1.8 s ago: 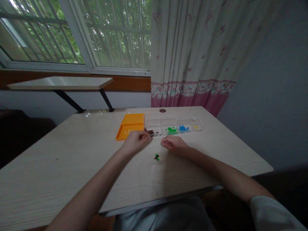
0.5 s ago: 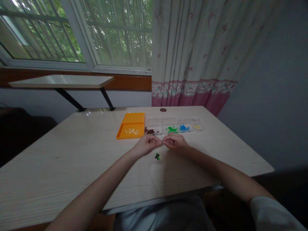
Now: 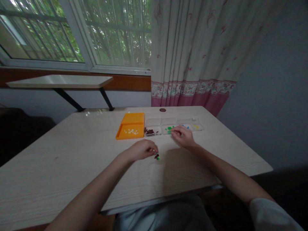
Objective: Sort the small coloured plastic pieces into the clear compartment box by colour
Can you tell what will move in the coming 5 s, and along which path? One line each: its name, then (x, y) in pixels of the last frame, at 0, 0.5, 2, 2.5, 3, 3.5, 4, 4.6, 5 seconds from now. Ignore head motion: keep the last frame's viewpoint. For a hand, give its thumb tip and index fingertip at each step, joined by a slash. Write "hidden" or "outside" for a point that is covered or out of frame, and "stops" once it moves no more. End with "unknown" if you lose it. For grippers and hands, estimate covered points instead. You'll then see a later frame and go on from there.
left hand: (156, 154)/(158, 155) (155, 149)/(156, 150) (160, 145)/(158, 148) (155, 159)/(154, 159) (155, 152)/(154, 155) (158, 142)/(158, 144) (159, 144)/(160, 144) (153, 134)/(153, 134) (152, 134)/(153, 134)
right hand: (172, 133)/(171, 132) (172, 132)/(171, 130) (164, 143)/(162, 140) (171, 134)/(169, 131) (174, 128)/(173, 126) (164, 144)/(162, 140) (163, 145)/(162, 143) (164, 153)/(158, 153) (164, 154)/(158, 153)

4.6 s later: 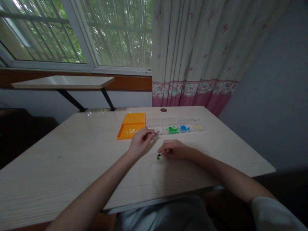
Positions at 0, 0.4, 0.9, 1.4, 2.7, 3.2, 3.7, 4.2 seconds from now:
left hand: (154, 135)/(154, 134) (153, 134)/(154, 134) (152, 133)/(152, 132) (149, 131)/(149, 132) (149, 134)/(149, 132) (147, 132)/(149, 130) (149, 132)/(149, 129) (160, 146)/(160, 146)
right hand: (165, 154)/(159, 153) (165, 154)/(159, 153) (165, 156)/(160, 157) (163, 152)/(161, 152) (165, 153)/(162, 153) (167, 155)/(162, 155) (164, 152)/(162, 151) (163, 145)/(163, 144)

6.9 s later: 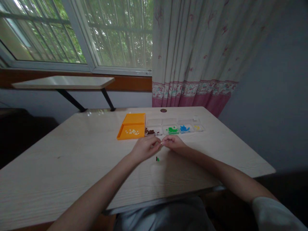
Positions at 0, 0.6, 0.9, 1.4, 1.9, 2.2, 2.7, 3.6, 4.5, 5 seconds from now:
small brown plastic piece: (156, 158) (156, 158) (156, 158) (156, 158) (156, 158) (156, 158) (156, 158) (157, 159) (161, 147) (162, 143)
small green plastic piece: (158, 160) (158, 159) (158, 158) (158, 157) (159, 156) (161, 148) (160, 146) hidden hidden hidden
left hand: (161, 145)/(160, 144) (152, 135)/(153, 135) (152, 136)/(153, 134) (150, 134)/(150, 133) (136, 130)/(135, 128) (155, 147)/(157, 149) (158, 148)/(160, 148) (157, 161)/(159, 158) (159, 147)/(159, 148) (162, 145)/(161, 144)
right hand: (162, 144)/(163, 145) (160, 162)/(160, 157) (161, 162)/(158, 158) (163, 157)/(159, 157) (164, 155)/(161, 156) (166, 148)/(163, 148) (163, 148)/(162, 146) (172, 135)/(171, 134) (163, 149)/(163, 148) (165, 146)/(164, 145)

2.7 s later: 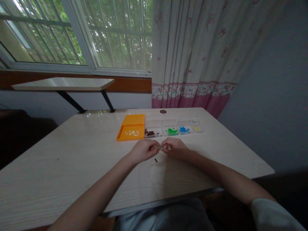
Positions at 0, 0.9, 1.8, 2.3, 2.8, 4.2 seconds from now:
small brown plastic piece: (156, 160) (156, 160) (160, 148) (162, 144) hidden hidden
left hand: (158, 149)/(160, 149) (156, 162)/(159, 159) (158, 148)/(158, 149) (161, 146)/(160, 145) (150, 135)/(150, 134) (119, 133)/(118, 133)
right hand: (162, 149)/(162, 147) (171, 136)/(171, 135) (163, 151)/(162, 149) (164, 147)/(163, 146) (165, 150)/(164, 150) (164, 150)/(164, 150)

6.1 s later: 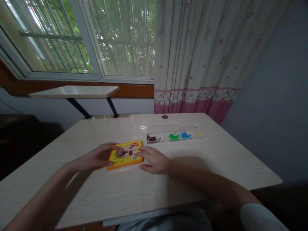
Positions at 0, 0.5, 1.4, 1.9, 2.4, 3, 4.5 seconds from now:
orange hinged plastic case: (126, 155) (155, 165) (221, 135) (206, 122) (205, 120) (204, 118) (204, 118)
clear box of brown pieces: (155, 135) (155, 135) (155, 135) (155, 136) (154, 137) (152, 144) (193, 126)
left hand: (112, 163)/(120, 151) (137, 174)/(145, 156) (149, 145)/(143, 127) (151, 144)/(144, 127) (149, 144)/(145, 128) (146, 150)/(146, 133) (149, 148)/(149, 133)
right hand: (141, 169)/(136, 155) (162, 179)/(153, 167) (231, 143)/(223, 136) (213, 126)/(207, 122) unknown

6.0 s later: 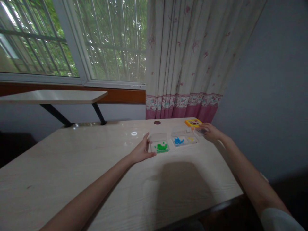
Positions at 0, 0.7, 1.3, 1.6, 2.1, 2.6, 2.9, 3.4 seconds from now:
clear box of green pieces: (159, 145) (156, 153) (156, 153) (155, 152) (206, 136) (211, 141) (209, 139) (209, 138)
left hand: (155, 153)/(148, 133) (150, 161)/(144, 136) (150, 161)/(150, 146) (150, 162)/(148, 142) (150, 160)/(150, 145) (168, 152)/(162, 134) (179, 149)/(169, 131) (177, 149)/(168, 131)
right hand: (206, 132)/(198, 128) (159, 143)/(155, 142) (158, 160)/(157, 155) (161, 158)/(154, 147) (211, 141)/(201, 129) (219, 146)/(207, 139) (215, 143)/(206, 136) (208, 136)/(202, 127)

